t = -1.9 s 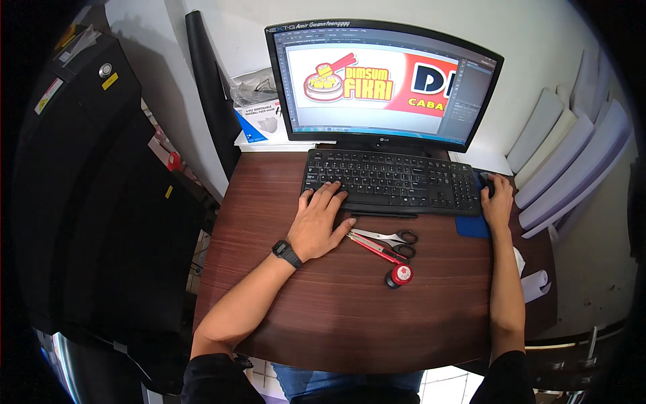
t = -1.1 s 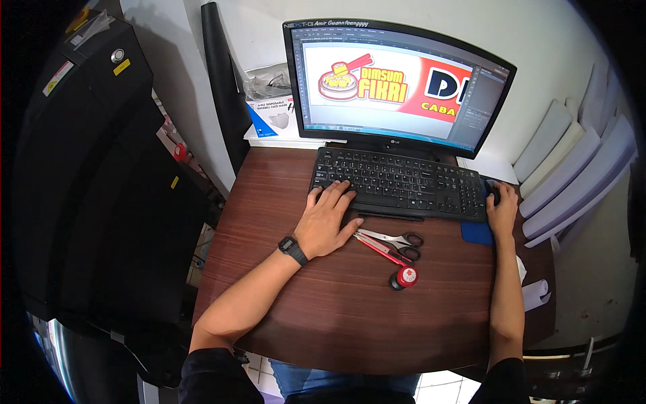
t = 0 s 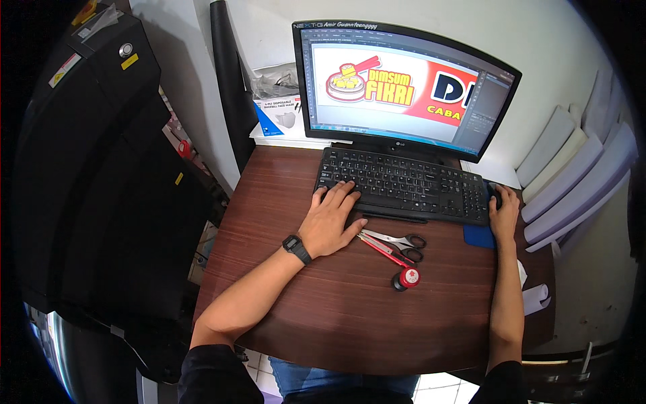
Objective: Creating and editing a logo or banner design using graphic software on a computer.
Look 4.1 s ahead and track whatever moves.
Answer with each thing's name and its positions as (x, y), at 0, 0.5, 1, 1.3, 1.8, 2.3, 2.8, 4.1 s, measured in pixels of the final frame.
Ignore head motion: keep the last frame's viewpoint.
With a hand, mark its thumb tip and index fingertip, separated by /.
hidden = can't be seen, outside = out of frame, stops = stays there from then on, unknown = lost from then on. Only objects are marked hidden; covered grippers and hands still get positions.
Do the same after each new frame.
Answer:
left hand: (362, 221)/(356, 193) (359, 219)/(351, 212) (359, 214)/(341, 225) (360, 215)/(343, 225) (361, 216)/(344, 225) (360, 216)/(344, 223) (350, 206)/(342, 185) (345, 204)/(338, 179)

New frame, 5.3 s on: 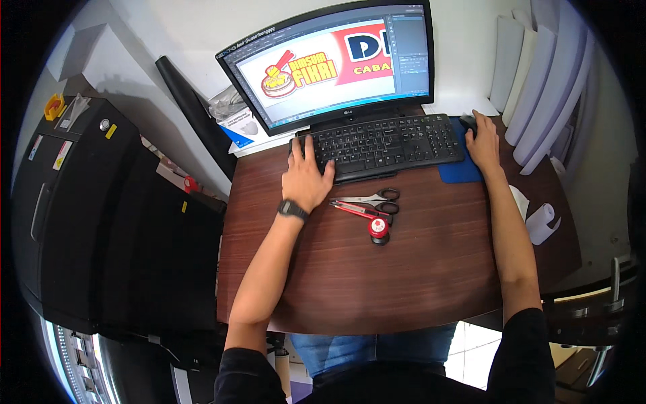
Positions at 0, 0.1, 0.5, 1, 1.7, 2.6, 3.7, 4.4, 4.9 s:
left hand: (335, 163)/(311, 137) (338, 153)/(306, 130) (340, 146)/(301, 130) (323, 170)/(306, 153) (331, 173)/(313, 152) stops

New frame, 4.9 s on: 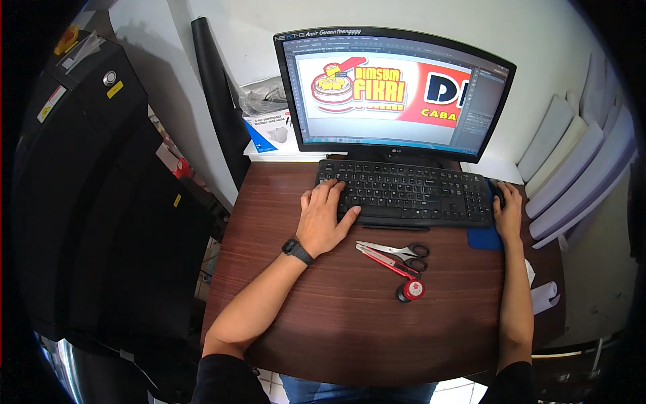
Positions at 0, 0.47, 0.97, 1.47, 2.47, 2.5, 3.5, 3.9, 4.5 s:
left hand: (356, 209)/(341, 182) (354, 209)/(341, 182) (355, 209)/(341, 182) (354, 209)/(341, 182) (344, 201)/(332, 181) (343, 201)/(332, 181) (324, 196)/(317, 178) stops

